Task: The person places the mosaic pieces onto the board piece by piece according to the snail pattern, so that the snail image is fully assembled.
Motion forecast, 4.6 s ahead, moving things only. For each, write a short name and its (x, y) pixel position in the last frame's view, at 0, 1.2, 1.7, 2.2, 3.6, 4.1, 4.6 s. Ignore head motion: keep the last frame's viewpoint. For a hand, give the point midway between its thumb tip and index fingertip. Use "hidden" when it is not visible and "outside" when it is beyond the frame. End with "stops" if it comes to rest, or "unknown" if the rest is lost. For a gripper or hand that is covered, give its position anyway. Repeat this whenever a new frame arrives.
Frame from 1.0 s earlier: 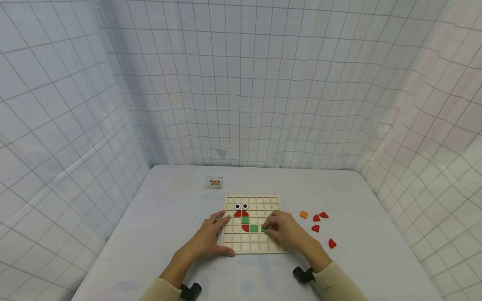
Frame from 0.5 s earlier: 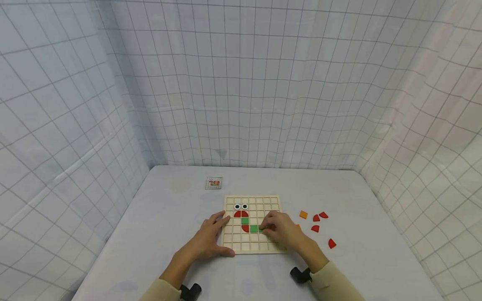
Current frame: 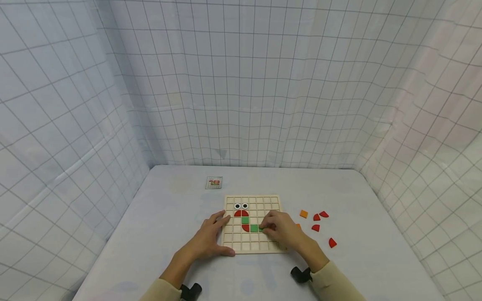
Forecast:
red quarter-circle tile: (316, 227) hidden (316, 228) (315, 228) (315, 227) (311, 225) (304, 220)
right hand: (254, 230) (302, 225) (307, 231) (307, 230) (305, 229) (301, 227) (294, 222)

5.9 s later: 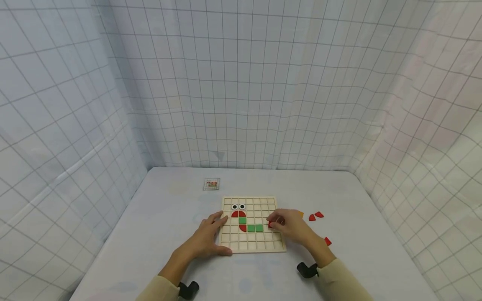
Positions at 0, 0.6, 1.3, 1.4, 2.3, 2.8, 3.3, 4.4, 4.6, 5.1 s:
right hand: (261, 224) (257, 225) (258, 227) (258, 227) (259, 229) (259, 229) (261, 226) (294, 209) (295, 210) (295, 214)

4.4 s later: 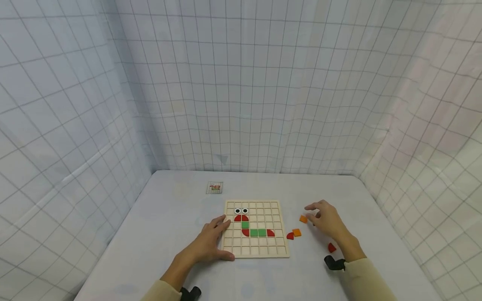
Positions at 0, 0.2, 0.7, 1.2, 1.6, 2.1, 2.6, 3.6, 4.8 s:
red quarter-circle tile: hidden hidden hidden (316, 221) (316, 220) (316, 220) (315, 212) (304, 212) (288, 211)
right hand: (297, 213) (298, 214) (299, 218) (303, 221) (305, 222) (305, 222) (304, 214) (293, 212) (278, 212)

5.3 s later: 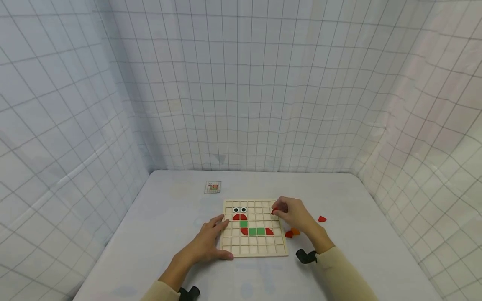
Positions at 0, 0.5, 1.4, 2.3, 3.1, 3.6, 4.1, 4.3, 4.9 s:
red quarter-circle tile: (274, 212) (262, 213) (252, 214) stops
right hand: (266, 211) (255, 212) (244, 213) (244, 215) (244, 216) (244, 216) (245, 216) (248, 216) (260, 217)

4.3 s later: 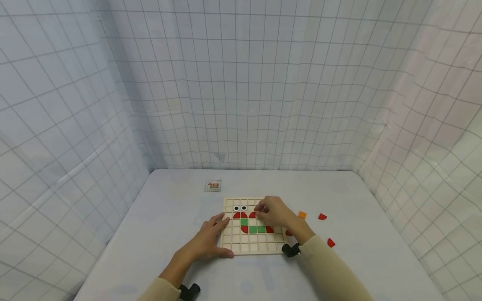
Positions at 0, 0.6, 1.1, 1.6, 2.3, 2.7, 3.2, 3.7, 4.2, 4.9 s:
red quarter-circle tile: (288, 233) (288, 233) (288, 233) (288, 233) (289, 232) (290, 231) (289, 229) (287, 223) (278, 219) (267, 218)
right hand: (248, 214) (260, 215) (274, 220) (282, 232) (281, 233) (282, 233) (281, 230) (281, 223) (270, 220) (260, 219)

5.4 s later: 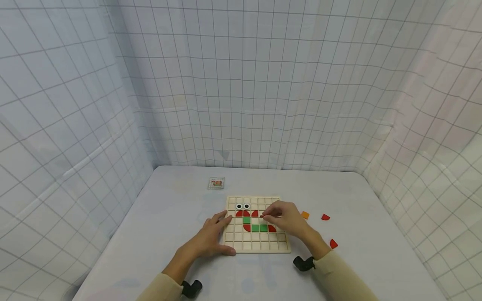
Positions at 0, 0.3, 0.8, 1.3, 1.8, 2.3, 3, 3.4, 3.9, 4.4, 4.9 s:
red quarter-circle tile: (263, 216) (258, 218) stops
right hand: (256, 218) (251, 220) (248, 223) (248, 223) (248, 222) (248, 222) (258, 216) (273, 211) (290, 211) (294, 216) (295, 217)

